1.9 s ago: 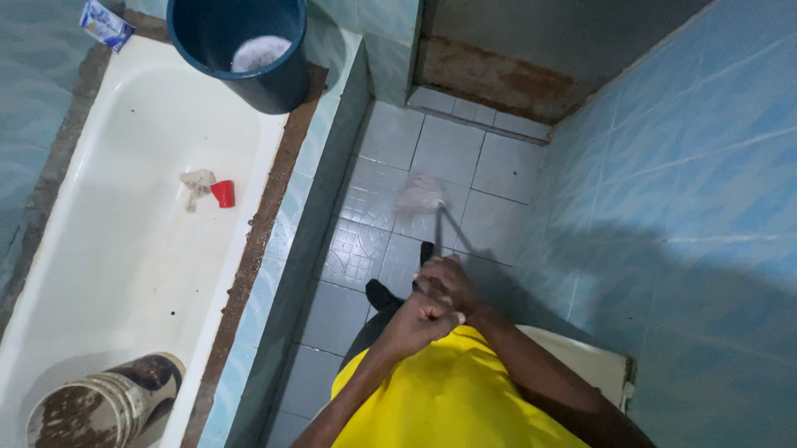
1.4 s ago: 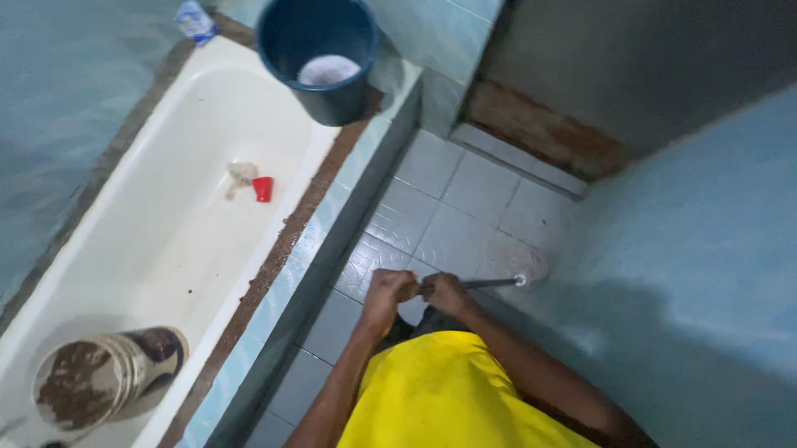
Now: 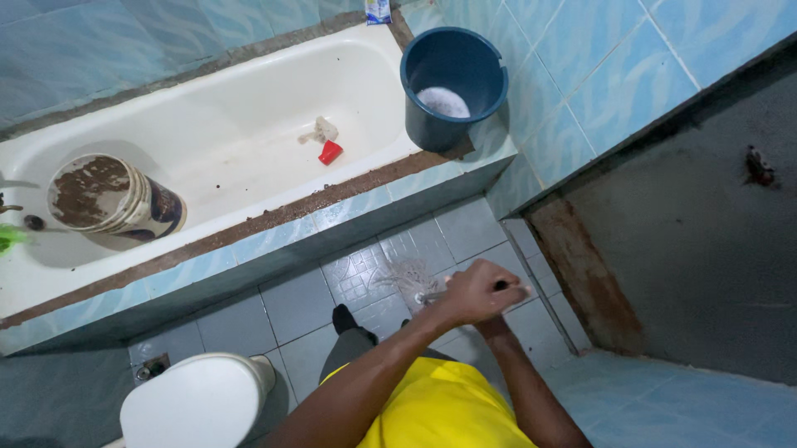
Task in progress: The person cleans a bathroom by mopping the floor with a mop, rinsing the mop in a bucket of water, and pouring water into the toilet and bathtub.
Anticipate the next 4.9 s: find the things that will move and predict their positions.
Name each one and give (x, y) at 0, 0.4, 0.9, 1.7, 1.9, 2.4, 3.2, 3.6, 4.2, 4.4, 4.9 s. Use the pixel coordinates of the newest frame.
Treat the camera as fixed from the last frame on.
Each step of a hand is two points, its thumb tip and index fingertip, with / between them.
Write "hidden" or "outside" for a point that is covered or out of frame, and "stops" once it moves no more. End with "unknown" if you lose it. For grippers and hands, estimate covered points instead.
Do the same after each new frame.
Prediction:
string mop with metal handle: (430, 297) (396, 305) (299, 327) (224, 370) (231, 373) (190, 413) (179, 414) (168, 411) (167, 367) (224, 358) (271, 296)
white toilet lid: (191, 404) (191, 404) (191, 404) (191, 404) (191, 404) outside outside outside outside stops
left hand: (526, 292)/(506, 299) (405, 252)/(389, 268) (265, 267)/(264, 291) (245, 425)/(247, 418) (255, 433)/(262, 424) outside outside outside (145, 377)/(131, 367) (153, 335)/(183, 355) (230, 245)/(243, 271)
right hand: (474, 285)/(458, 279) (382, 277)/(383, 262) (276, 302)/(272, 288) (183, 367)/(204, 361) (190, 363)/(211, 355) (173, 412)/(187, 408) (149, 417)/(176, 403) (146, 415)/(171, 402) (197, 372)/(201, 360) (232, 347)/(222, 338) (459, 145)/(458, 157)

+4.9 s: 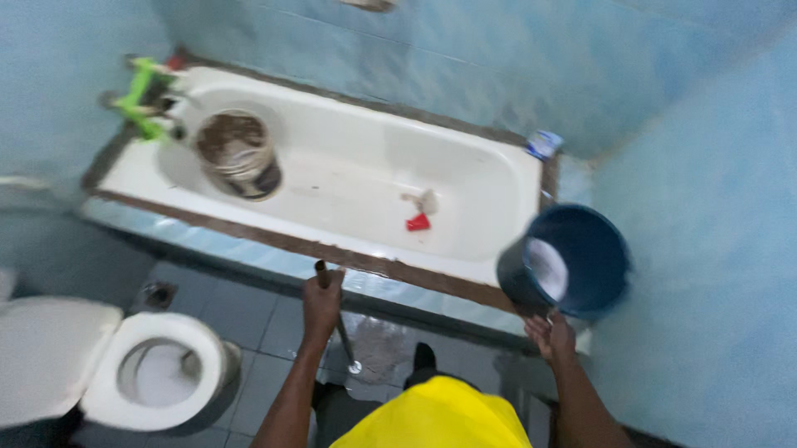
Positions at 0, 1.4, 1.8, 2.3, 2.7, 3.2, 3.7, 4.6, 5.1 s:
string mop with metal handle: (342, 333) (320, 395) (240, 433) outside outside outside outside (185, 431) (288, 388)
blue plastic bucket: (565, 263) (381, 283) (274, 315) (205, 343) (191, 358) (193, 351) (182, 342) (214, 314) (390, 257)
left hand: (341, 271)/(335, 297) (287, 421)/(298, 395) (166, 434)/(222, 405) outside outside outside outside outside (207, 378)/(233, 395)
right hand: (557, 305)/(547, 311) (424, 290)/(428, 282) (291, 305)/(296, 305) (202, 335)/(207, 335) (144, 370)/(149, 364) (113, 388)/(114, 386) (103, 388)/(97, 384) (243, 316)/(243, 310) (426, 296)/(429, 285)

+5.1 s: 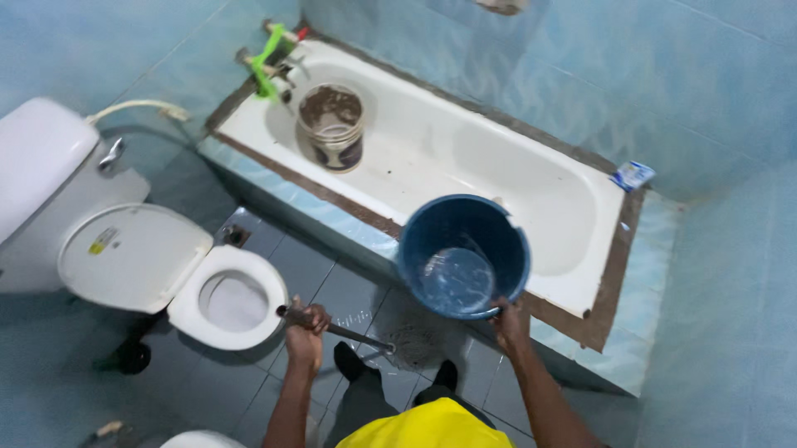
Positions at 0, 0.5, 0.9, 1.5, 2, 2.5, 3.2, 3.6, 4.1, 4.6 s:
string mop with metal handle: (352, 336) (405, 343) (374, 346) (325, 306) (308, 242) (203, 182) (203, 184) (211, 191) (280, 226) (441, 226)
blue plastic bucket: (463, 258) (526, 290) (413, 254) (325, 225) (276, 181) (248, 138) (252, 144) (267, 147) (349, 191) (467, 215)
stained white paint bucket: (333, 126) (333, 126) (333, 126) (333, 126) (333, 126) (333, 126) (350, 123) (402, 157) (523, 199) (591, 319)
left hand: (292, 301)/(308, 324) (360, 308)/(380, 310) (354, 302)/(359, 310) (292, 270)/(287, 268) (242, 219)/(237, 217) (231, 171)/(226, 173) (236, 175)/(231, 175) (243, 181)/(239, 186) (311, 223)/(307, 225) (448, 234)/(442, 234)
right hand: (494, 301)/(499, 293) (547, 334)/(549, 329) (461, 294)/(462, 286) (382, 239)/(381, 233) (353, 150)/(358, 160) (339, 120)/(342, 128) (354, 111)/(352, 117) (404, 138)/(405, 143) (551, 187)/(542, 201) (669, 309)/(663, 333)

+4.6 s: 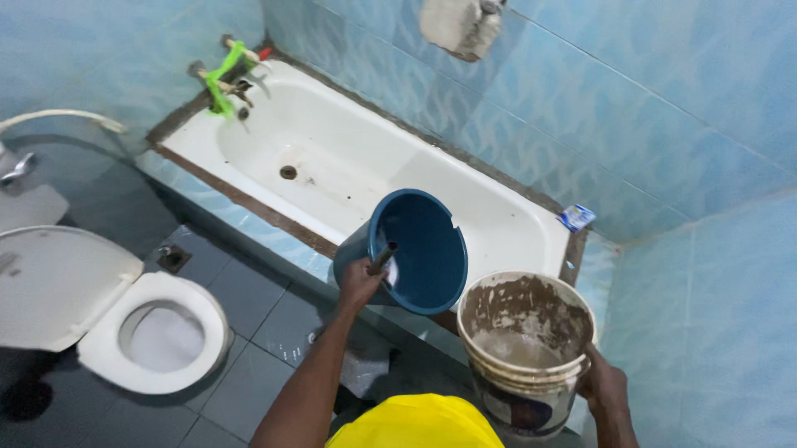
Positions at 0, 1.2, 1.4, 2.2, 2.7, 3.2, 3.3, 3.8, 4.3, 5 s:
string mop with metal handle: (379, 265) (365, 270) (361, 266) (355, 255) (335, 236) (308, 290) (310, 290) (315, 307) (348, 326) (242, 381)
blue plastic bucket: (405, 253) (402, 270) (392, 265) (372, 258) (352, 243) (324, 234) (329, 234) (368, 247) stops
stained white paint bucket: (526, 348) (498, 309) (490, 295) (471, 275) (443, 249) (420, 245) (428, 244) (480, 290) (572, 327) (562, 309)
left hand: (386, 272)/(380, 273) (374, 280)/(365, 285) (370, 271)/(362, 282) (361, 260)/(354, 264) (342, 245)/(336, 246) (318, 245)/(316, 254) (317, 247)/(314, 259) (318, 278)/(316, 277) (351, 311)/(350, 312) (197, 368)/(212, 381)
right hand: (588, 343)/(584, 366) (511, 272)/(542, 262) (494, 246)/(525, 238) (397, 220)/(434, 204) (380, 194)/(402, 173) (370, 192)/(381, 168) (385, 195)/(396, 170) (532, 296)/(535, 300) (589, 375)/(580, 372) (457, 329)/(455, 330)

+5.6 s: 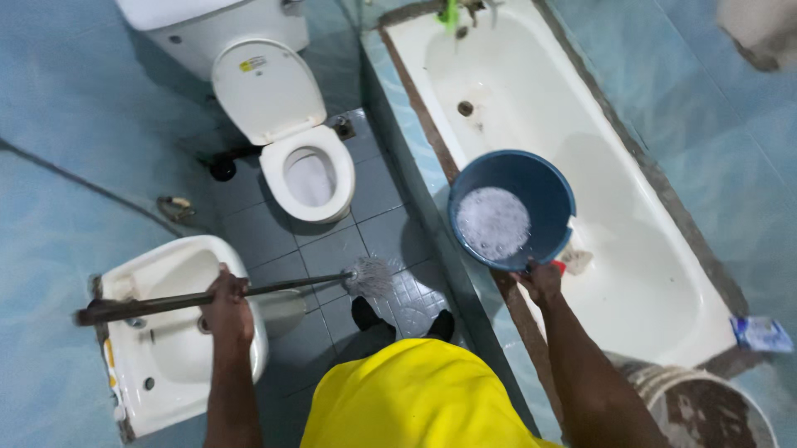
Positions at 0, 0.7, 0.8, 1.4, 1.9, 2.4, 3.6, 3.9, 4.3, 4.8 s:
string mop with metal handle: (268, 287) (253, 241) (251, 233) (223, 215) (209, 202) (207, 198) (204, 184) (208, 187) (212, 190) (228, 193)
blue plastic bucket: (511, 212) (477, 187) (467, 179) (360, 163) (308, 161) (309, 165) (307, 158) (306, 159) (303, 157) (326, 166)
left hand: (222, 267)/(223, 277) (235, 223)/(241, 240) (235, 218)/(242, 237) (203, 206)/(212, 212) (198, 190)/(218, 205) (189, 178)/(206, 190) (195, 160)/(207, 174) (198, 162)/(208, 176) (201, 164)/(212, 177) (219, 163)/(229, 178)
right hand: (526, 254)/(522, 249) (509, 212)/(508, 215) (506, 199)/(508, 199) (392, 141)/(398, 152) (307, 124)/(307, 132) (292, 133)/(291, 138) (271, 128)/(271, 130) (272, 130)/(275, 134) (269, 133)/(284, 140) (363, 169)/(368, 171)

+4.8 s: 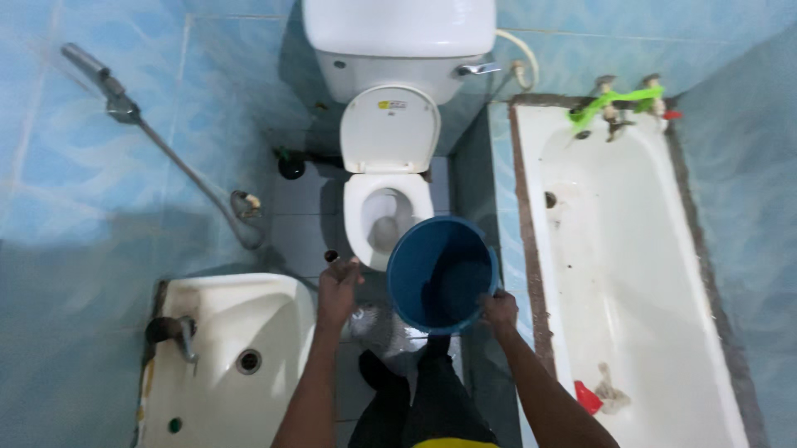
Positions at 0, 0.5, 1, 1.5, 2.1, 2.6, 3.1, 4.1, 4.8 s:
string mop with metal handle: (351, 299) (403, 300) (511, 246) (577, 165) (604, 141) (602, 144) (609, 140) (593, 155) (594, 154)
blue plastic bucket: (442, 275) (556, 284) (659, 240) (637, 206) (623, 189) (642, 181) (630, 185) (686, 165) (661, 230)
red tap handle: (673, 115) (673, 115) (673, 115) (673, 115) (673, 115) (711, 109) (742, 96) stops
left hand: (355, 263)/(357, 279) (414, 258)/(412, 272) (505, 228)/(501, 237) (577, 157)/(570, 170) (602, 124)/(601, 121) (600, 128)/(598, 125) (608, 123)/(605, 124) (598, 139)/(595, 153) (605, 146)/(595, 160)
right hand: (483, 296)/(485, 297) (592, 339)/(588, 335) (663, 292)/(659, 291) (639, 227)/(633, 231) (610, 221)/(619, 218) (684, 123)/(692, 123) (632, 215)/(638, 225) (679, 199)/(674, 201) (688, 254)/(703, 247)

